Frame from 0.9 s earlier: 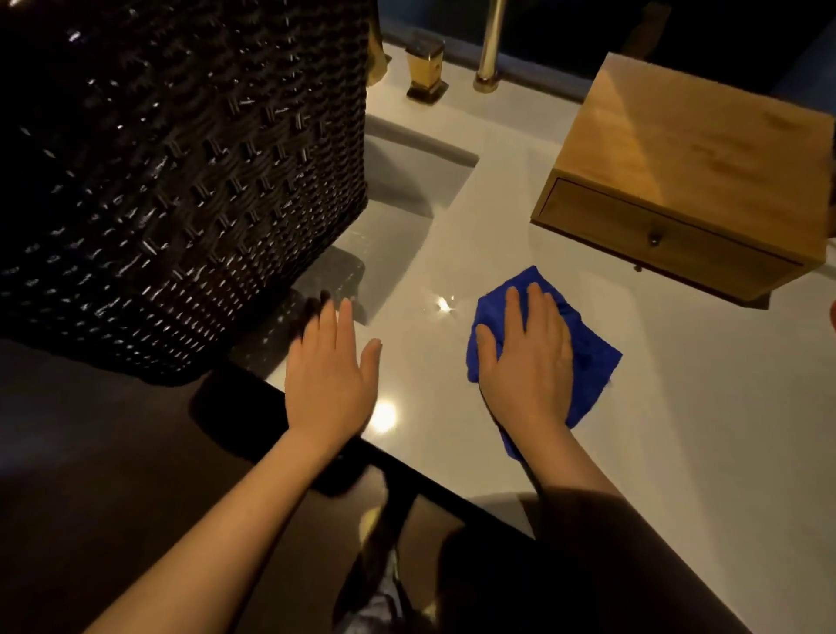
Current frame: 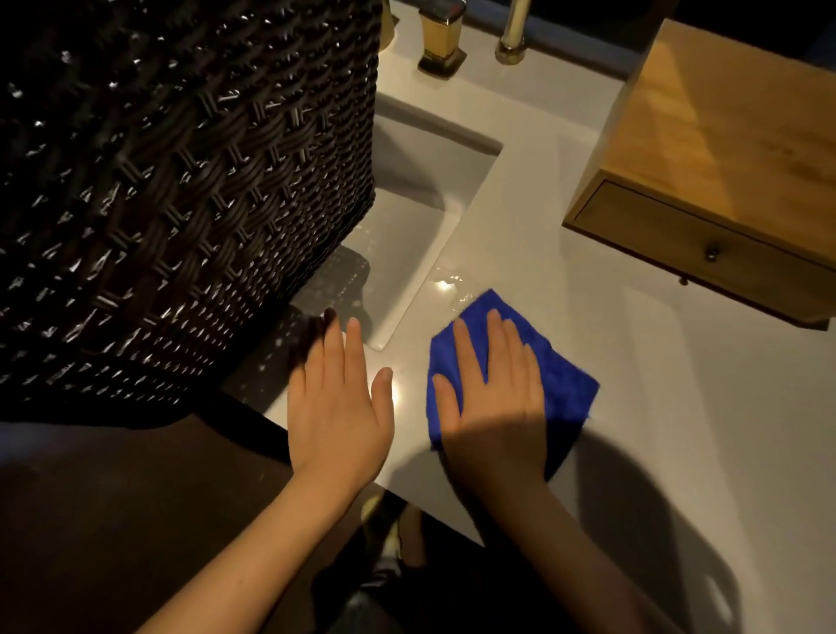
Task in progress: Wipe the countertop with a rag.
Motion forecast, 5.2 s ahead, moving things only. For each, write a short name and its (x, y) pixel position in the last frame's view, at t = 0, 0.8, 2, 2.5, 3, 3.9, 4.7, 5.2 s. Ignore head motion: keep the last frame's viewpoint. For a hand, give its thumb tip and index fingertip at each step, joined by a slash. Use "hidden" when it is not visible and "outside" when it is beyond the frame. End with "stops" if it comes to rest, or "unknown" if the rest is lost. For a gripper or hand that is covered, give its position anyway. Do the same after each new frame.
blue cleaning rag: (507, 382) (485, 270) (494, 260) (468, 398) (472, 506) (482, 461) (473, 302) (402, 436)
left hand: (380, 370)/(344, 327) (378, 371)/(344, 331) (377, 369)/(345, 324) (350, 392)/(316, 339) (349, 396)/(318, 345) (350, 396)/(318, 344) (352, 399)/(321, 351) (341, 398)/(320, 349)
right hand: (448, 372)/(471, 335) (431, 257)/(443, 224) (441, 249)/(445, 216) (407, 416)/(404, 361) (432, 538)/(397, 501) (476, 480)/(493, 416) (440, 305)/(466, 250) (371, 462)/(380, 406)

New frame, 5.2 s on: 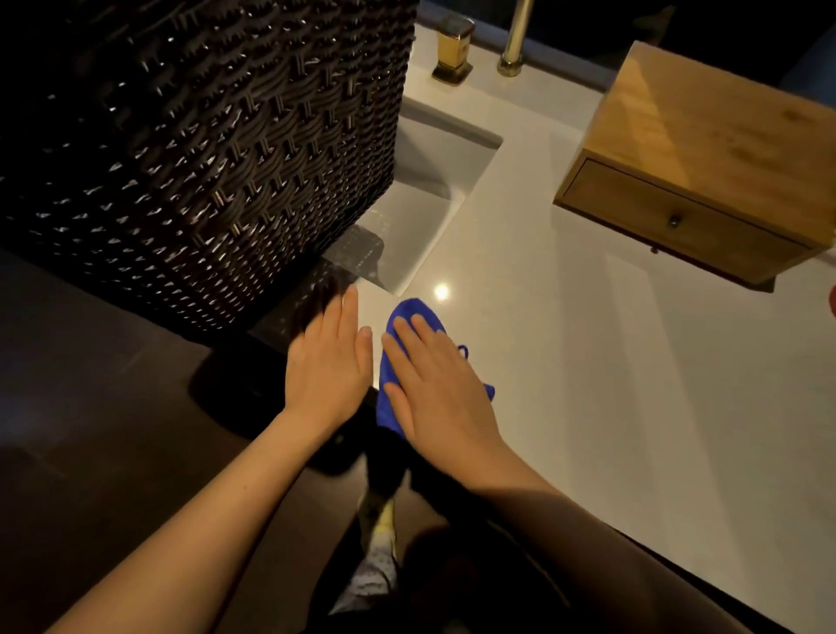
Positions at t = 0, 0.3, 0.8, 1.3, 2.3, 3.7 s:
blue cleaning rag: (418, 363) (497, 355) (423, 357) (533, 417) (617, 422) outside
left hand: (367, 330)/(348, 293) (369, 331)/(348, 286) (369, 331)/(350, 294) (368, 333)/(350, 289) (529, 408)/(515, 342) (785, 535)/(764, 452)
right hand: (393, 379)/(399, 342) (488, 360)/(493, 325) (397, 369)/(413, 332) (517, 423)/(524, 380) (642, 423)/(626, 395) outside

